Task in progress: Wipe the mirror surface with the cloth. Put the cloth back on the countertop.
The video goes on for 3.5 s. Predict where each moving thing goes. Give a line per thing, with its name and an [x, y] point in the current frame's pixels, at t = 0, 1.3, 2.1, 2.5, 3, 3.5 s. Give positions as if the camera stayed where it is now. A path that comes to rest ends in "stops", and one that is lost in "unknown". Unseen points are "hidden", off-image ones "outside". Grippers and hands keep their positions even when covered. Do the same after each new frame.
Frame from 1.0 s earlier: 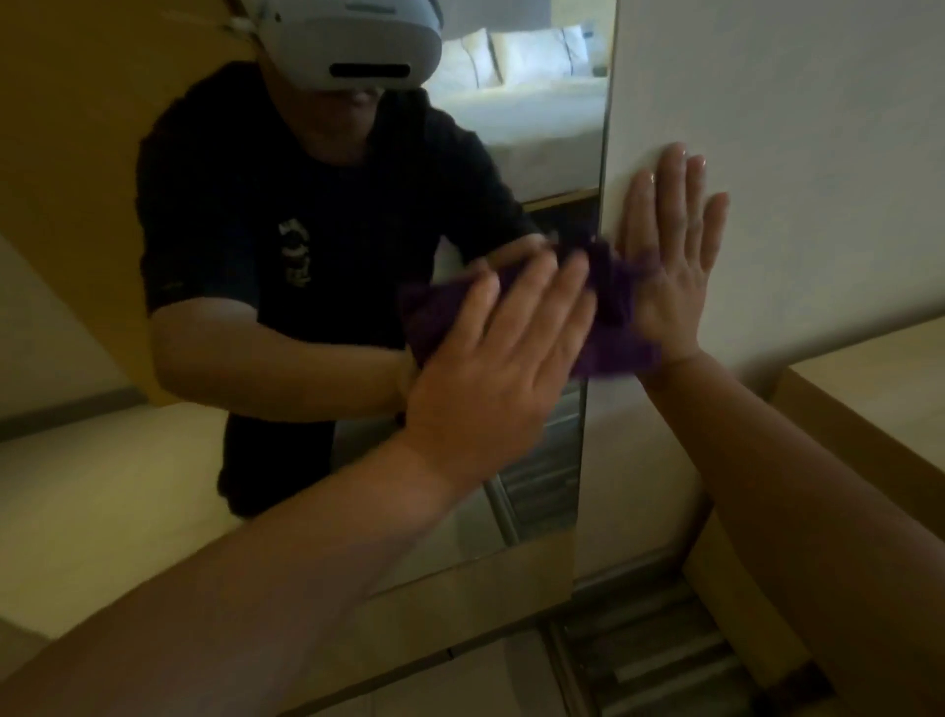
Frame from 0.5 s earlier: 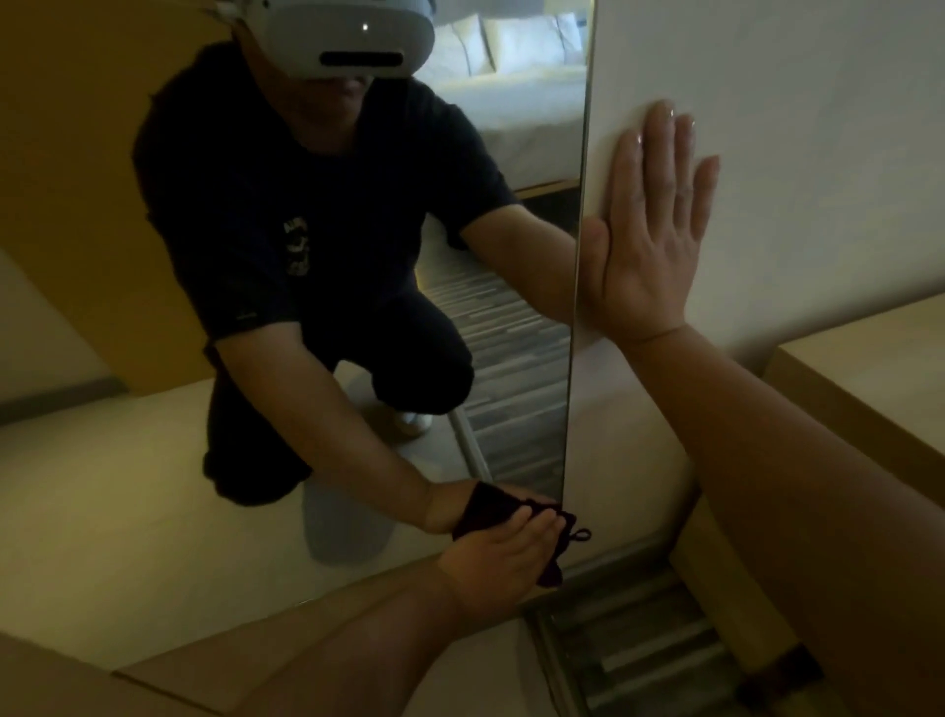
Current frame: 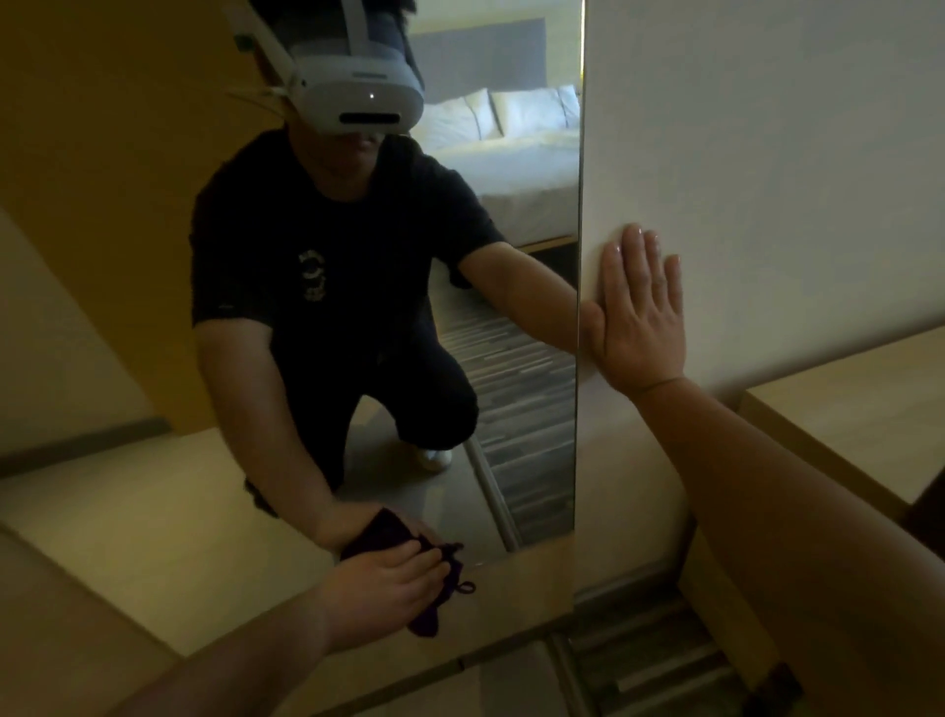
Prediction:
purple cloth: [413, 574] hidden hidden outside outside outside

